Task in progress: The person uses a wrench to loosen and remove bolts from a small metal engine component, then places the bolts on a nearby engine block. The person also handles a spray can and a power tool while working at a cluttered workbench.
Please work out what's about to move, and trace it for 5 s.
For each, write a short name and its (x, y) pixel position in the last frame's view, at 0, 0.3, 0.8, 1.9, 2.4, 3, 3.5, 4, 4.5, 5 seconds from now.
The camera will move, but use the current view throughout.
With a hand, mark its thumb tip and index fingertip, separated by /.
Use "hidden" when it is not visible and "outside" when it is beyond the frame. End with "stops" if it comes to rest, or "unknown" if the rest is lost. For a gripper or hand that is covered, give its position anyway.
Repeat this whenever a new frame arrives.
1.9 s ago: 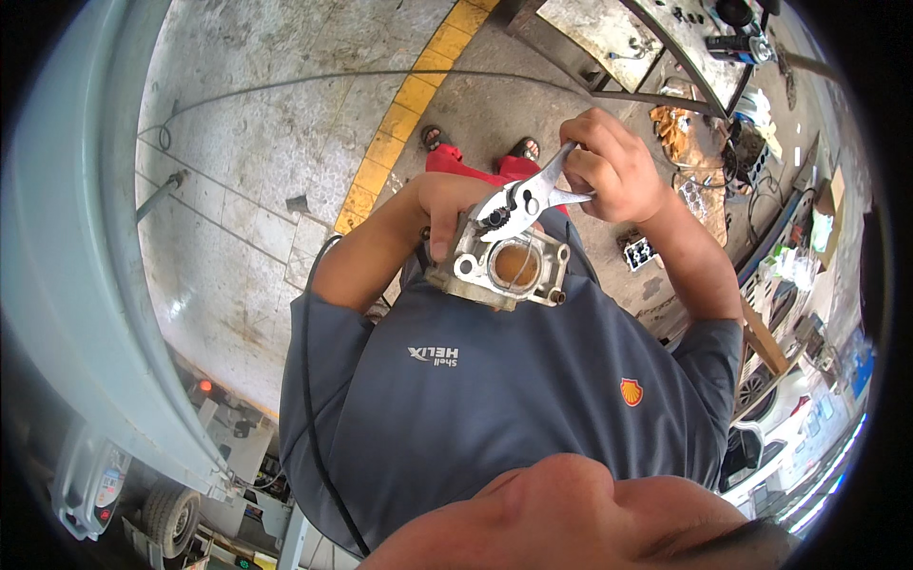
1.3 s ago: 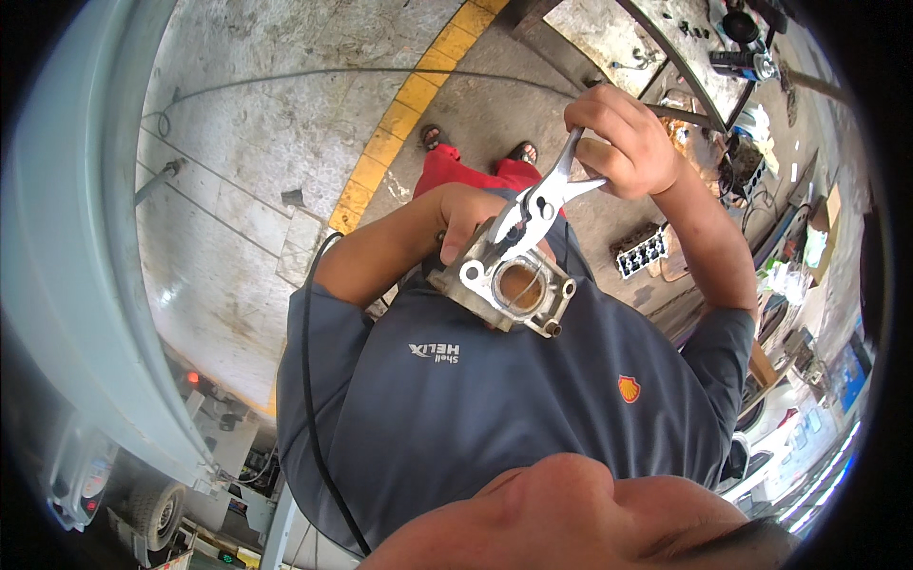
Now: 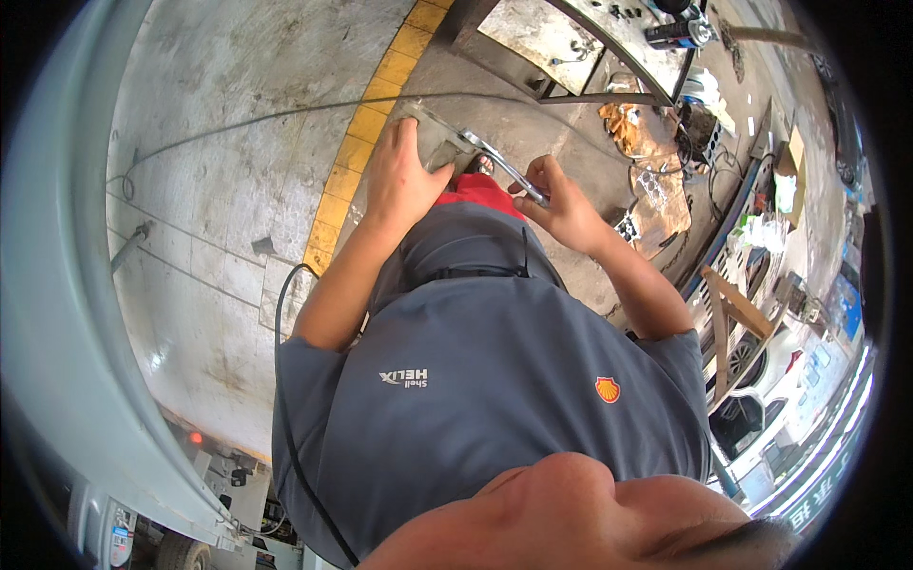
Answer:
cast metal engine housing: (432, 138) (447, 156) (443, 167) (435, 188) (441, 190) (443, 207) (447, 223) (450, 205) (449, 185) (458, 215)
silver slip-joint pliers: (501, 162) (503, 181) (492, 188) (482, 212) (489, 213) (490, 221) (494, 222) (496, 217) (498, 215) (516, 209)
left hand: (450, 164)/(417, 119) (453, 184)/(429, 136) (452, 200)/(432, 151) (435, 217)/(424, 169) (443, 213)/(429, 171) (446, 229)/(431, 184) (449, 238)/(447, 201) (450, 229)/(436, 187) (450, 211)/(434, 163) (454, 236)/(442, 188)
right hand: (517, 204)/(519, 164) (516, 221)/(509, 195) (511, 237)/(501, 217) (507, 263)/(492, 240) (507, 261)/(493, 241) (513, 271)/(496, 245) (515, 267)/(497, 246) (514, 263)/(501, 244) (521, 264)/(504, 239) (525, 263)/(510, 240)

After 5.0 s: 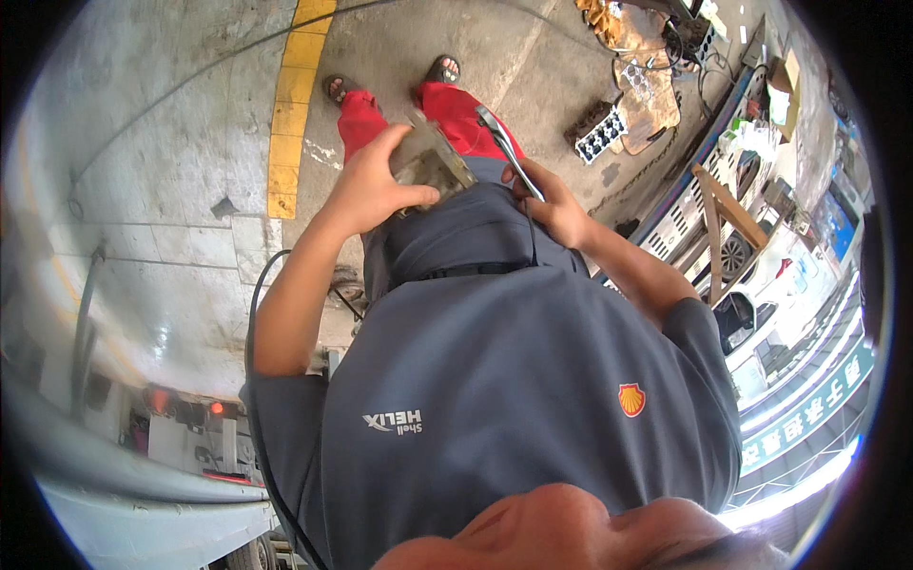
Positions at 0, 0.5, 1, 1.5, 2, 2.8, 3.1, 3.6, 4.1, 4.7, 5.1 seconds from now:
cast metal engine housing: (431, 161) (414, 72) hidden hidden hidden outside outside outside (671, 0) (768, 16) hidden
silver slip-joint pliers: (508, 150) (617, 133) (709, 29) outside outside outside stops
left hand: (431, 192)/(405, 127) (388, 84)/(415, 28) unknown
right hand: (523, 210)/(501, 181) (602, 198)/(568, 156) (670, 44)/(661, 32) outside/(661, 0) (688, 18)/(677, 15) outside outside outside unknown

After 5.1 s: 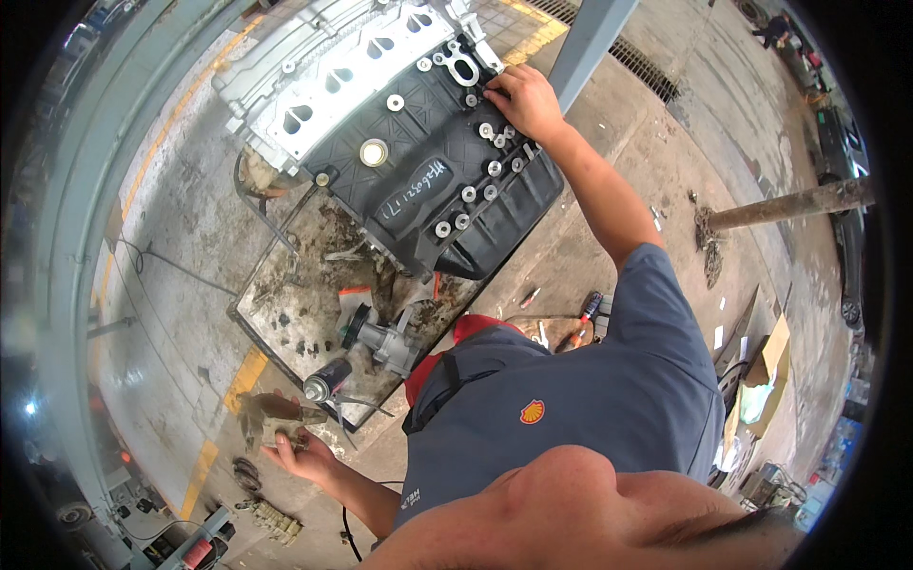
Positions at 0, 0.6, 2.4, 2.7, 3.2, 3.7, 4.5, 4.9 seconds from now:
cast metal engine housing: (275, 422) (283, 412) (125, 490) (217, 465) (276, 452) (270, 435) (299, 450) (297, 449)
silver slip-joint pliers: (342, 408) (342, 408) (339, 407) (340, 406) (322, 492) (294, 469) (275, 442) (280, 438)
left hand: (276, 434)/(254, 415) (286, 421)/(260, 404) (125, 508)/(106, 488) (225, 482)/(206, 459) (281, 464)/(264, 436) (293, 448)/(256, 428) (316, 465)/(278, 442) (315, 472)/(284, 435)
right hand: (491, 95)/(494, 89) (495, 95)/(496, 89) (381, 412)/(390, 387) (373, 406)/(381, 399) (373, 490)/(376, 482) (362, 486)/(341, 474) (336, 429)/(303, 419) (331, 423)/(311, 407)

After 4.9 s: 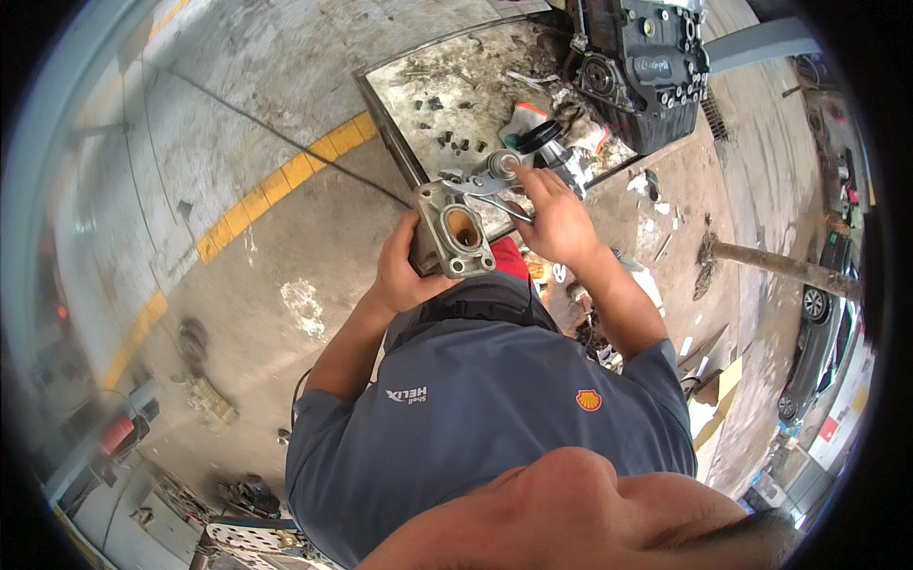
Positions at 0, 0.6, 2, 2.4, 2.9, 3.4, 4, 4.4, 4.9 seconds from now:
cast metal engine housing: (449, 232) (457, 246) (434, 240) (441, 267) (437, 279) (435, 284) (435, 259) (442, 246) (445, 239)
silver slip-joint pliers: (484, 188) (494, 195) (493, 236) (500, 276) (503, 290) (502, 289) (505, 250) (511, 238) (506, 250)
left hand: (461, 273)/(435, 209) (455, 279)/(458, 216) (435, 245)/(428, 212) (452, 264)/(443, 241) (440, 275)/(447, 251) (425, 266)/(449, 265) (417, 225)/(460, 243) (413, 217)/(458, 223) (408, 221)/(460, 217)
right hand: (516, 207)/(513, 175) (530, 206)/(521, 178) (512, 265)/(511, 246) (514, 302)/(509, 286) (516, 318)/(513, 300) (518, 314)/(513, 299) (515, 282)/(491, 265) (522, 283)/(495, 261) (513, 288)/(485, 257)

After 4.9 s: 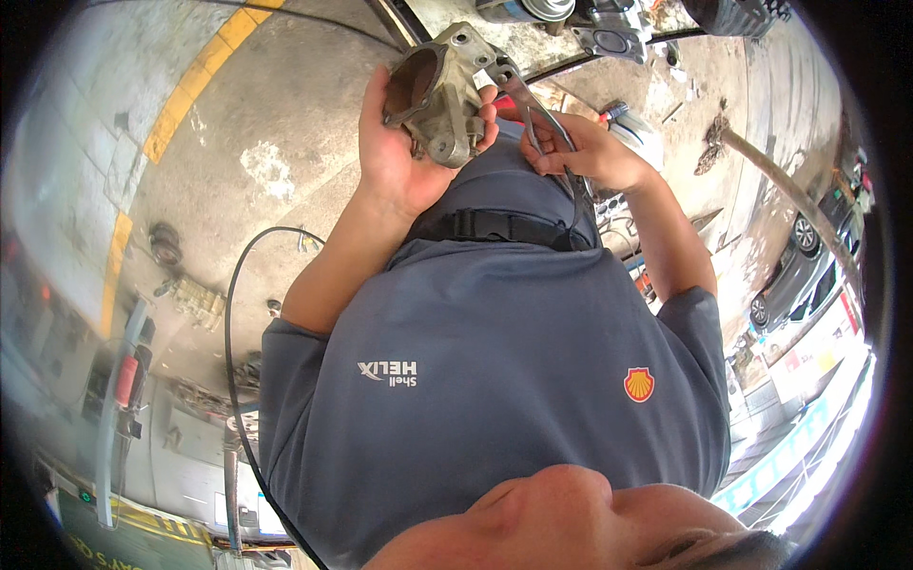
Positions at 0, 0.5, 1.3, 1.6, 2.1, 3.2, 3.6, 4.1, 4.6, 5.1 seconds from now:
cast metal engine housing: (439, 94) (426, 71) (518, 98) (507, 88) (489, 85) (454, 78) (461, 84) (484, 89) (480, 84) (443, 82)
silver slip-joint pliers: (532, 113) (550, 107) (547, 113) (549, 107) (545, 98) (529, 94) (535, 92) (544, 120) (527, 105) (563, 113)
left hand: (376, 71)/(463, 62) (444, 76)/(420, 46) (510, 123)/(512, 65) (508, 109)/(504, 58) (501, 104)/(482, 58) (455, 57)/(434, 48) (459, 75)/(442, 55) (470, 107)/(467, 76) (472, 105)/(468, 73) (438, 76)/(422, 59)
right hand: (540, 169)/(498, 119) (555, 154)/(563, 113) (551, 156)/(556, 145) (566, 154)/(566, 137) (560, 144)/(560, 131) (557, 141)/(551, 132) (560, 148)/(557, 129) (558, 161)/(557, 140) (551, 158)/(548, 137) (561, 149)/(557, 143)

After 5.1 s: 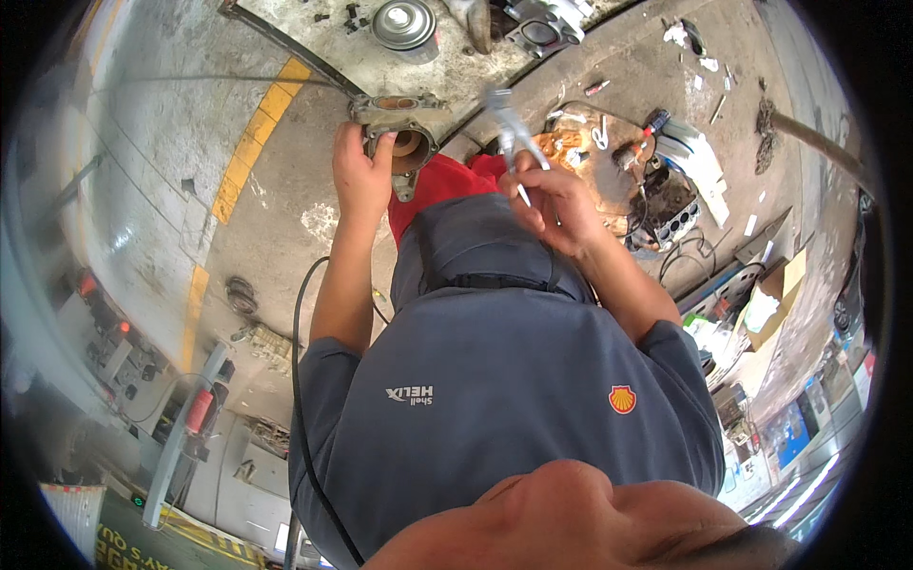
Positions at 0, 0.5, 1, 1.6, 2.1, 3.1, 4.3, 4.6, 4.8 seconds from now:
cast metal engine housing: (399, 137) (415, 134) (416, 145) (417, 146) (419, 152) (412, 153) (414, 129) (433, 130) (452, 137)
silver slip-joint pliers: (514, 135) (519, 139) (491, 146) (483, 150) (478, 153) (471, 159) (520, 145) (508, 142) (501, 139)
left hand: (391, 134)/(374, 121) (412, 154)/(382, 129) (415, 165)/(389, 143) (445, 175)/(390, 134) (451, 178)/(398, 130) (438, 179)/(391, 129) (438, 147)/(395, 122) (450, 154)/(426, 114) (465, 176)/(443, 122)
right hand: (520, 176)/(516, 170) (530, 202)/(512, 175) (523, 196)/(512, 154) (510, 196)/(516, 152) (521, 193)/(511, 148) (510, 209)/(508, 165) (517, 196)/(529, 158) (509, 195)/(523, 158) (506, 184)/(516, 152)

